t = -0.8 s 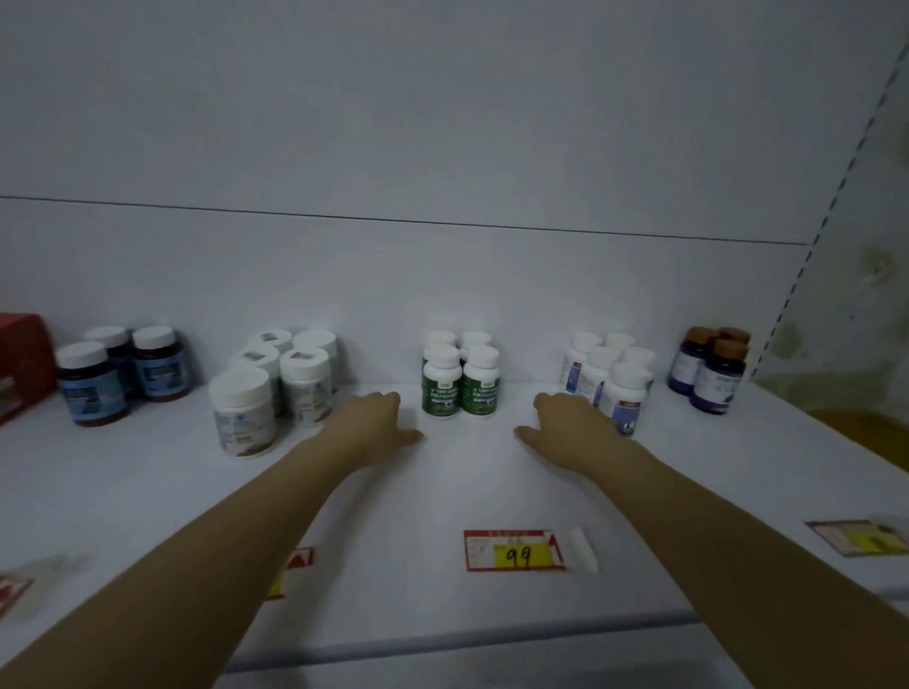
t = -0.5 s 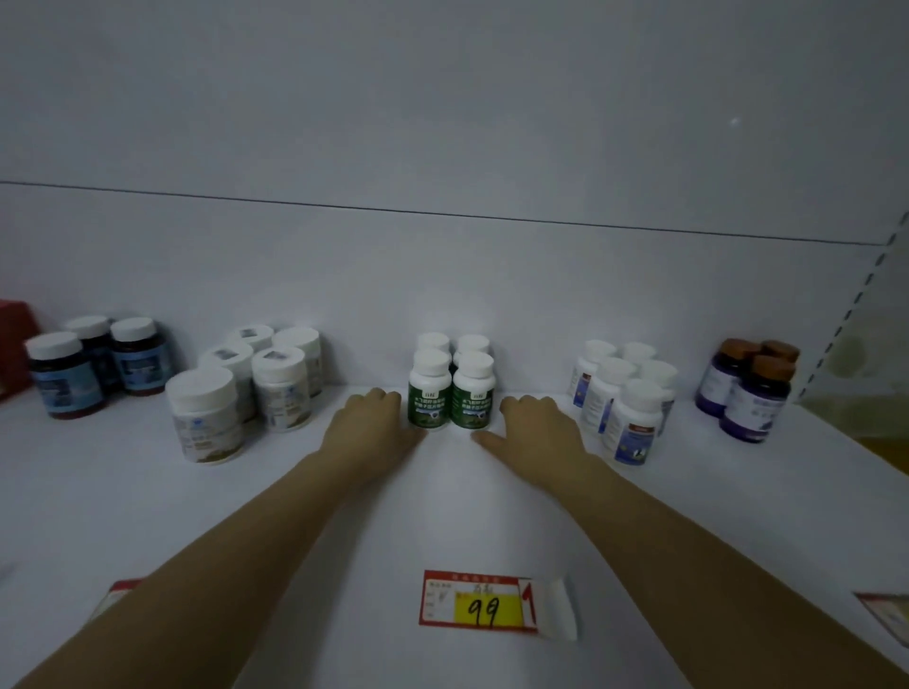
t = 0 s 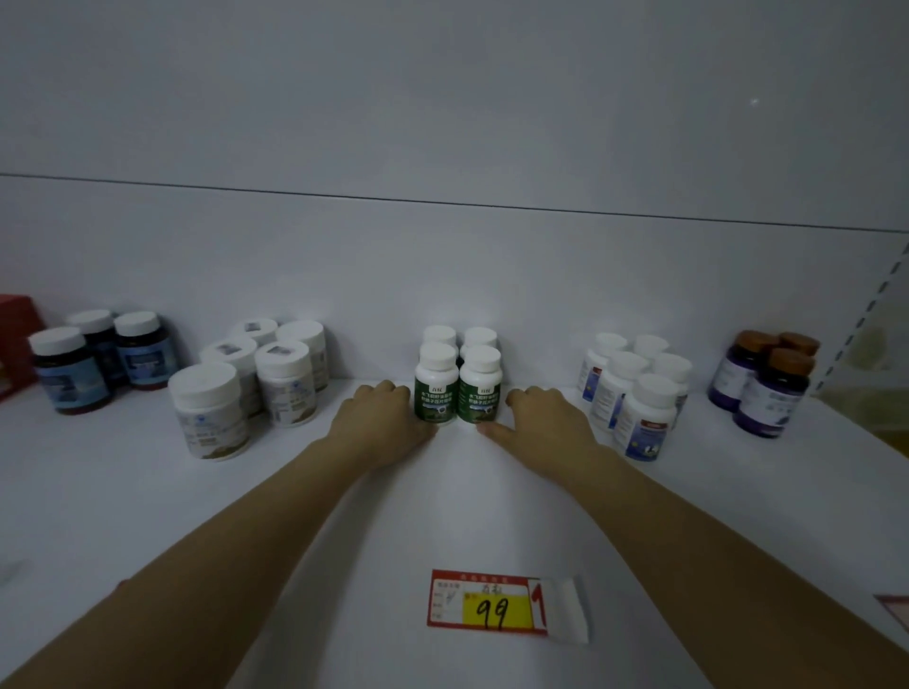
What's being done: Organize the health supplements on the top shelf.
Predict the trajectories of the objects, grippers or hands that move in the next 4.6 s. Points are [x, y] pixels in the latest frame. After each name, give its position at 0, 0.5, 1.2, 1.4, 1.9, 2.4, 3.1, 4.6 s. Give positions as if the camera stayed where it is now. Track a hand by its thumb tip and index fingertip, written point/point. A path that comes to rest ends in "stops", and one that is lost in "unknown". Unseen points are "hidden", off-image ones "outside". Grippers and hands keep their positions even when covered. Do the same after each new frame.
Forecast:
left hand: [438, 419]/[406, 406] [492, 487]/[461, 441] [664, 452]/[601, 404] [665, 452]/[611, 407] [654, 450]/[617, 400] [662, 453]/[622, 420] [659, 472]/[611, 438] [793, 431]/[735, 392]
right hand: [479, 419]/[511, 409] [599, 493]/[625, 464] [677, 410]/[685, 399] [676, 411]/[680, 396] [677, 412]/[680, 392] [675, 414]/[694, 404] [761, 462]/[768, 446] [791, 401]/[794, 400]

